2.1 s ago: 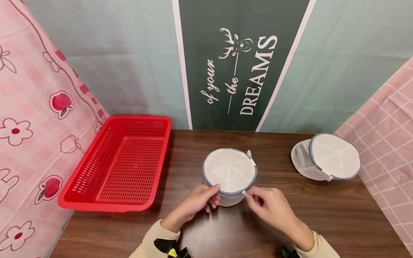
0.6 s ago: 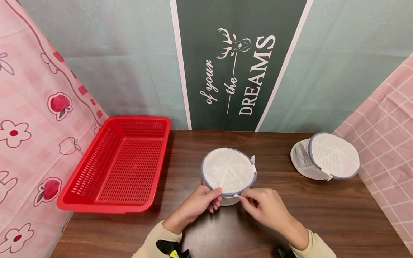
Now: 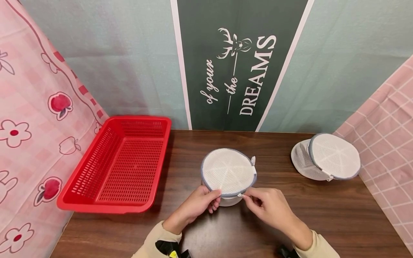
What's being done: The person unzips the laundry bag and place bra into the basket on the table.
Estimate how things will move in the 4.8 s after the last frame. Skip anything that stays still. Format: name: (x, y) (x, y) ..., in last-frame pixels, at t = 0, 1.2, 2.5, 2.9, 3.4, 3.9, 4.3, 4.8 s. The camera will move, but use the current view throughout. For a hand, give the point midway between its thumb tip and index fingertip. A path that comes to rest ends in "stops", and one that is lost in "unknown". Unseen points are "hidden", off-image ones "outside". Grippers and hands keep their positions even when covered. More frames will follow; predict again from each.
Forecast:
left hand: (224, 201) (222, 201) (222, 199) (211, 190) (205, 178) (207, 177) (209, 179) (210, 181)
right hand: (250, 202) (267, 194) (270, 188) (268, 188) (266, 185) (246, 185) (228, 188) (225, 191)

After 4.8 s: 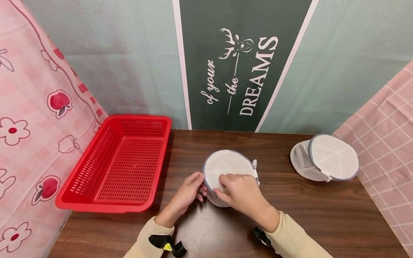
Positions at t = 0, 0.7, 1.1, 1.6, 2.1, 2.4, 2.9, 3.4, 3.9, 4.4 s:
right hand: (224, 191) (226, 194) (226, 194) (225, 194) (224, 197) (223, 197) (224, 197) (229, 193) (241, 185) (258, 177)

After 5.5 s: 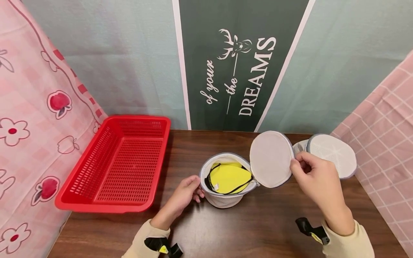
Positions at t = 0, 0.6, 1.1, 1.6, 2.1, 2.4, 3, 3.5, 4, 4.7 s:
left hand: (206, 185) (206, 186) (206, 186) (207, 186) (207, 186) (207, 185) (206, 184) (204, 178) (224, 171) (236, 190)
right hand: (302, 166) (314, 173) (318, 186) (309, 196) (301, 201) (296, 203) (296, 196) (279, 195) (250, 203) (249, 205)

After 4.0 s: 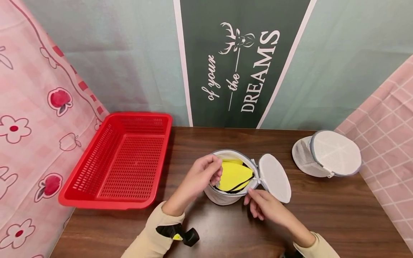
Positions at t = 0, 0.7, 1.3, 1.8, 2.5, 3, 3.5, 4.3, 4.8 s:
yellow bra with black straps: (233, 176) (235, 175) (235, 174) (234, 173) (234, 171) (235, 171) (236, 170) (239, 167) (235, 167)
left hand: (226, 168) (238, 187) (233, 183) (236, 193) (234, 186) (233, 184) (231, 178) (234, 176) (232, 175)

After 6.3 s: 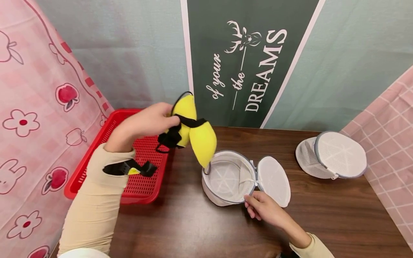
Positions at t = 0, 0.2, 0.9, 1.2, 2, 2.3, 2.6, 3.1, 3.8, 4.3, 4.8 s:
yellow bra with black straps: (192, 130) (172, 119) (127, 112) (124, 120) (149, 136) (153, 134) (153, 134) (153, 134) (149, 142) stops
left hand: (181, 124) (167, 115) (121, 105) (114, 109) (149, 141) (156, 147) (159, 149) (160, 150) (164, 131) (187, 150) (202, 181)

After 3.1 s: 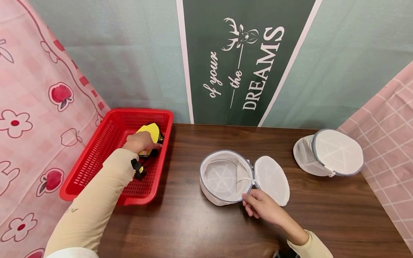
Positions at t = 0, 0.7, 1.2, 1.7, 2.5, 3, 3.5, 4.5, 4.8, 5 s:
white mesh laundry bag with blue trim: (228, 178) (227, 177) (227, 178) (228, 178) (228, 178) (228, 177) (230, 172) (228, 153) (227, 148) (227, 148)
yellow bra with black straps: (150, 134) (144, 142) stops
left hand: (157, 150) (161, 130) (185, 149) (200, 181) (210, 195) (212, 187) (214, 185) (214, 161) (215, 157) (215, 155)
right hand: (249, 204) (248, 202) (248, 202) (249, 202) (249, 204) (248, 200) (249, 193) (246, 171) (244, 165) (244, 164)

